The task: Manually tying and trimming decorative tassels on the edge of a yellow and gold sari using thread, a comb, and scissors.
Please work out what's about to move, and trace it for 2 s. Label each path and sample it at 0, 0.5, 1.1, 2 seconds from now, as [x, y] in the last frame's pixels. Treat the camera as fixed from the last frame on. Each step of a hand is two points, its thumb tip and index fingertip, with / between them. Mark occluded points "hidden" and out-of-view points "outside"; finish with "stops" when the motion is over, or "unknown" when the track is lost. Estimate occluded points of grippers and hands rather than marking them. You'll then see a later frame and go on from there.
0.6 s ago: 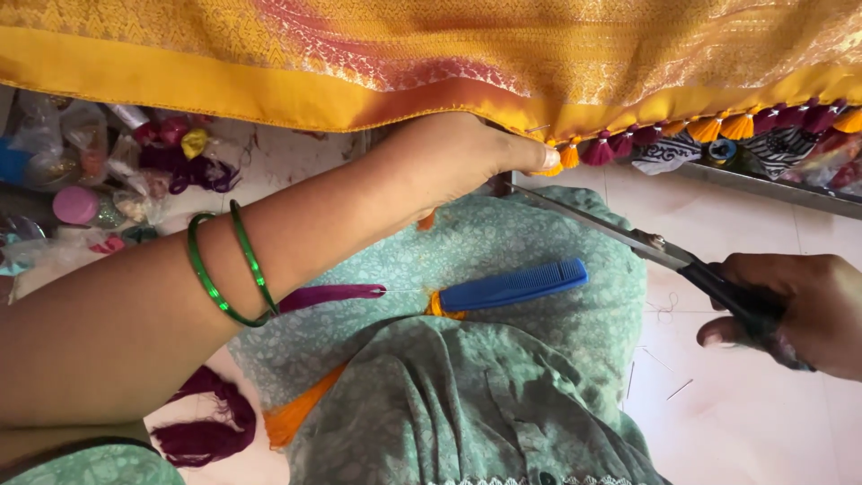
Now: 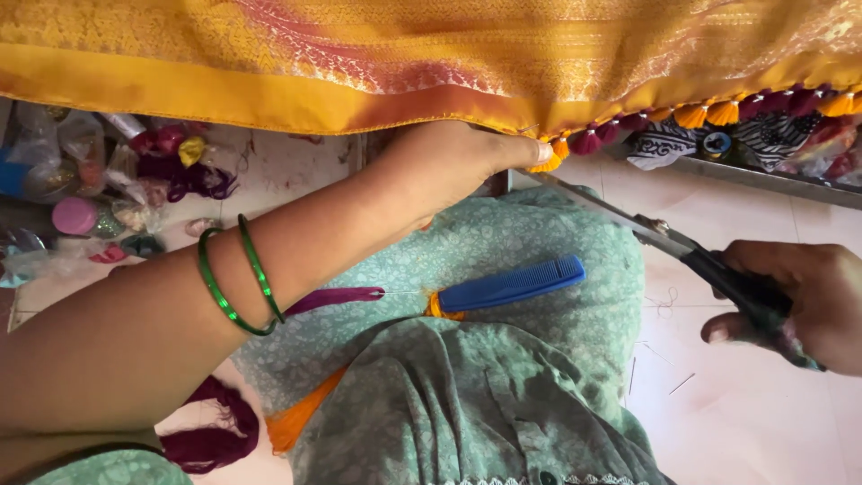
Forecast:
black-handled scissors: [680, 245] [669, 242] [552, 368] [536, 358]
yellow and gold sari with tassels: [431, 62] [424, 66] [431, 72] [443, 76]
left hand: [549, 156]/[557, 143] [537, 151]/[548, 137] [510, 134]/[518, 150] [549, 165]/[565, 145]
right hand: [706, 337]/[723, 295] [690, 331]/[711, 300] [597, 412]/[575, 379] [599, 159]/[602, 164]

